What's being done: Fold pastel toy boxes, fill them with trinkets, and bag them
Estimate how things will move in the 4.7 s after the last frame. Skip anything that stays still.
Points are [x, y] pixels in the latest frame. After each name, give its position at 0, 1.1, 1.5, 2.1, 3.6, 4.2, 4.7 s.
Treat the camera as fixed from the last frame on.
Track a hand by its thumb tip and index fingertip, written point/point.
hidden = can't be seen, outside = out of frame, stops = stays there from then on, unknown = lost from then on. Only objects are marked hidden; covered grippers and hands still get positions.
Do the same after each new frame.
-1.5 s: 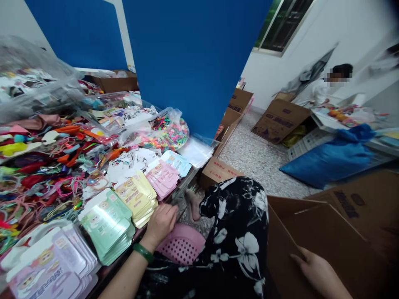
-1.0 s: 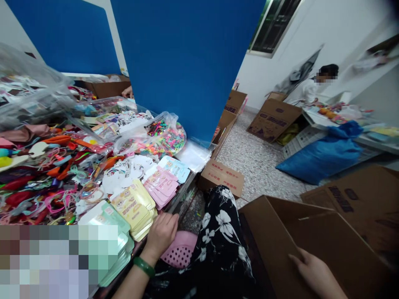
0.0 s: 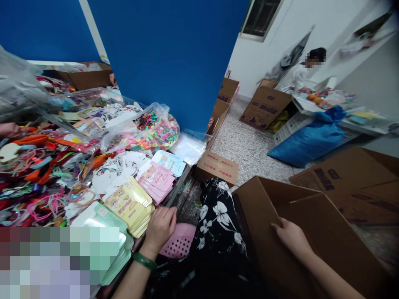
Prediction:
large open cardboard box: [296, 231] [293, 229] [286, 223] [285, 219] [270, 199] [260, 201] [255, 177]
left hand: [174, 212]/[176, 210] [173, 213]/[175, 214] [173, 213]/[175, 213] [173, 213]/[175, 213] [175, 213]/[175, 217] [182, 215]/[184, 211] [196, 162]/[199, 158]
right hand: [274, 222]/[271, 222] [270, 225]/[267, 223] [269, 219]/[267, 218] [264, 216]/[262, 215] [232, 202]/[226, 204] [210, 201]/[208, 198] [210, 151]/[210, 151]

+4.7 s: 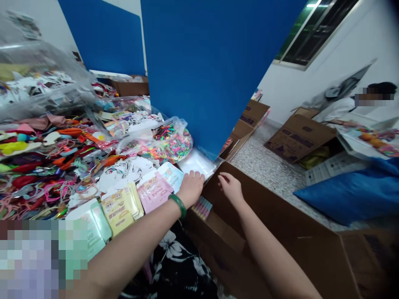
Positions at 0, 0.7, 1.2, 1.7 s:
left hand: [200, 184]/[204, 181] [203, 173]/[201, 167] [201, 168]/[199, 163] [212, 191]/[210, 172]
right hand: [219, 176]/[219, 175] [214, 169]/[213, 173] [201, 170]/[201, 172] [221, 157]/[219, 159]

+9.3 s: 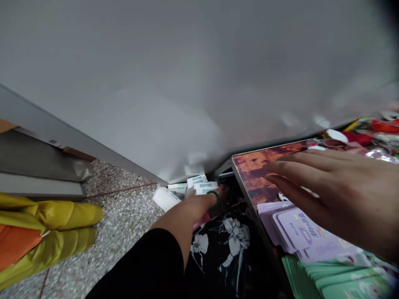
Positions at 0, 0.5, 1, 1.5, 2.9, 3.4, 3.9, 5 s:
white cardboard display tray: [204, 189] [195, 194] [163, 215] hidden hidden hidden [123, 200] [188, 186]
white cardboard display tray: [166, 198] [166, 198] [166, 198] [166, 198] [166, 198] [130, 211] [83, 229] [152, 207]
left hand: [231, 197]/[232, 192] [211, 191]/[210, 184] [193, 184]/[200, 168] [195, 190]/[200, 175] [173, 191]/[173, 189] unknown
right hand: [278, 180]/[266, 175] [248, 167]/[244, 162] [254, 174]/[248, 163] [206, 197]/[199, 170] unknown

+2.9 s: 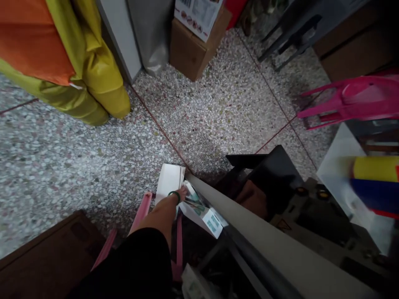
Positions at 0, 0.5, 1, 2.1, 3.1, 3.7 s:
white cardboard display tray: hidden hidden hidden [218, 244] outside outside
white cardboard display tray: [170, 183] [158, 175] [145, 166] [134, 164] [164, 180] [196, 221]

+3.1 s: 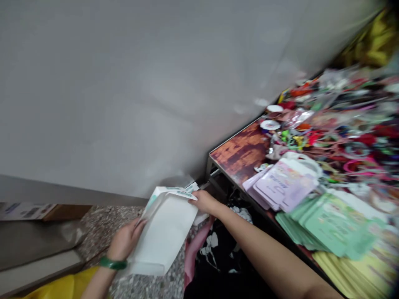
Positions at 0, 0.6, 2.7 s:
white cardboard display tray: [163, 233] [189, 214] [241, 152]
left hand: [144, 222]/[147, 222] [158, 204]/[161, 201] [158, 221]/[156, 217]
right hand: [190, 201]/[191, 201] [222, 183]/[221, 187] [283, 139]/[286, 137]

